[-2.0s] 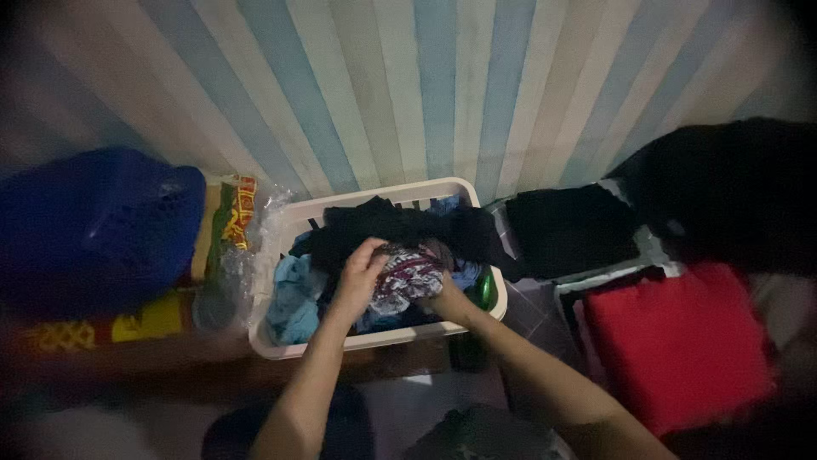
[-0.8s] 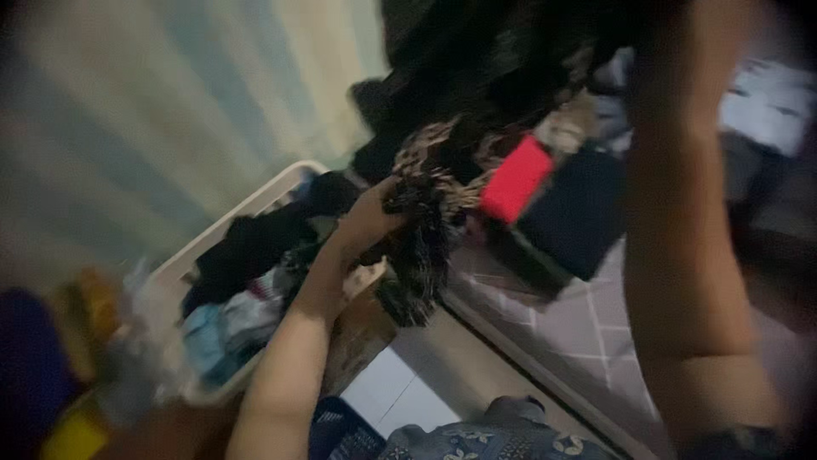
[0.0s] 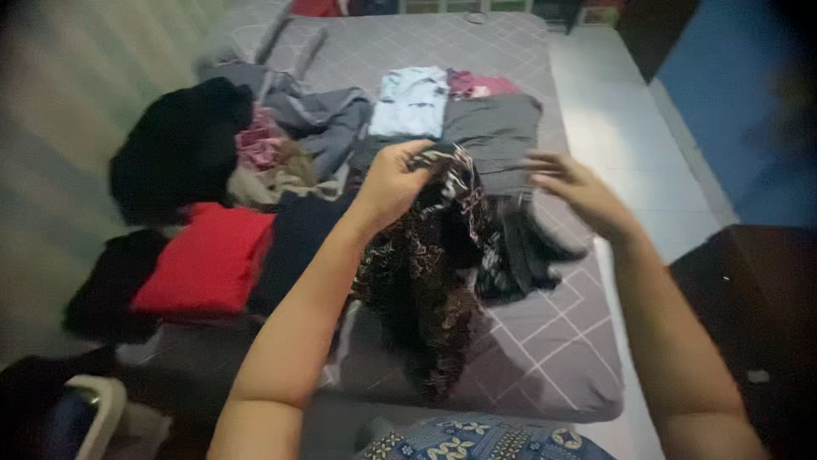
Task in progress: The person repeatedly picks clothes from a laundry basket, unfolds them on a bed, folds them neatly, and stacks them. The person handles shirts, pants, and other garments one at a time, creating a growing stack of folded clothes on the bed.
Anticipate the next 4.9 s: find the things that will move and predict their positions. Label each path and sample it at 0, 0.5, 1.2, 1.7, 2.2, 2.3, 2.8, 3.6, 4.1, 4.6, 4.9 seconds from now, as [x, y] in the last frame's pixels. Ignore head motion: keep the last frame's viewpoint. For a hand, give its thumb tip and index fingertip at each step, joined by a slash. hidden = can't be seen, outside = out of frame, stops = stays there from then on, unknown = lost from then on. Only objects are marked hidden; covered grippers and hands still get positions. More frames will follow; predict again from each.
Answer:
black and gold batik garment: [434, 262] [486, 252] [481, 210] [457, 204] [477, 214] [493, 244] [468, 298] [474, 326] [478, 332] [481, 306] [488, 301]
left hand: [437, 165]/[449, 154] [453, 184]/[459, 162] [379, 160]/[387, 145] [313, 92]/[325, 102] [316, 117]/[316, 128] [340, 142]/[336, 149] [369, 201]/[372, 191] [370, 349]/[366, 334] [340, 363]/[333, 361] [345, 282]/[356, 285] [406, 310]/[398, 284]
right hand: [540, 183]/[534, 160] [531, 166]/[512, 143] [614, 181]/[615, 164] [691, 259]/[684, 238] [801, 154]/[797, 136] [755, 161]/[750, 145] [655, 263]/[648, 247] [600, 395]/[592, 415] [620, 418]/[612, 410] [633, 322]/[629, 321] [625, 349]/[625, 377]

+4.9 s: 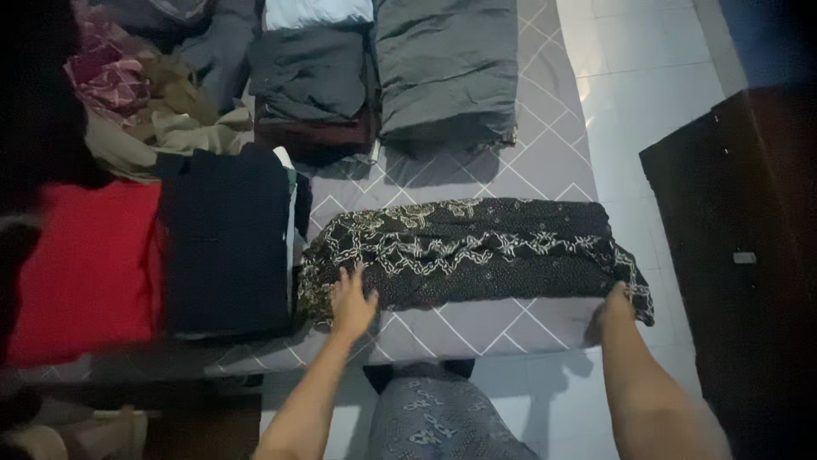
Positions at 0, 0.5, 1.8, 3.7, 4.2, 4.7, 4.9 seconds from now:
black and gold batik garment: [466, 256] [481, 259] [368, 265] outside outside stops
left hand: [374, 293]/[357, 263] [383, 300]/[375, 284] [320, 264]/[332, 257] [381, 87]/[377, 82] [332, 131]/[332, 125] [183, 309]/[170, 295] [147, 415]/[127, 401]
right hand: [621, 276]/[619, 300] [646, 268]/[660, 261] [376, 272]/[380, 255] outside [362, 68]/[331, 50] [215, 328]/[154, 318] [192, 418]/[124, 417]

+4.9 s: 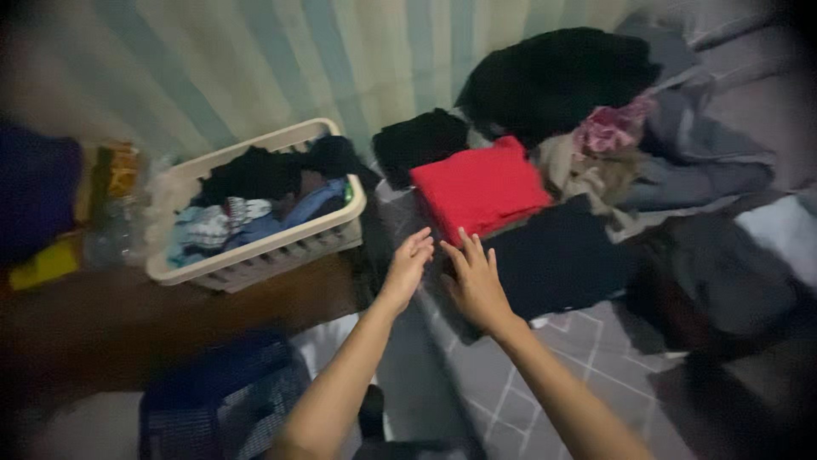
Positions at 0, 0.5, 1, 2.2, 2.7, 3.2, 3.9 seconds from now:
plain black garment: [268, 172] [268, 172] [268, 172] [301, 174] [363, 182] [524, 237] outside
left hand: [429, 247]/[429, 229] [326, 229]/[323, 219] [274, 217]/[254, 192] [327, 208]/[336, 201] [315, 206]/[298, 153] [399, 163]/[418, 147] outside
right hand: [445, 281]/[444, 242] [334, 260]/[323, 232] [315, 248]/[314, 225] [310, 216]/[323, 202] [364, 141]/[364, 149] [680, 301]/[682, 281] outside

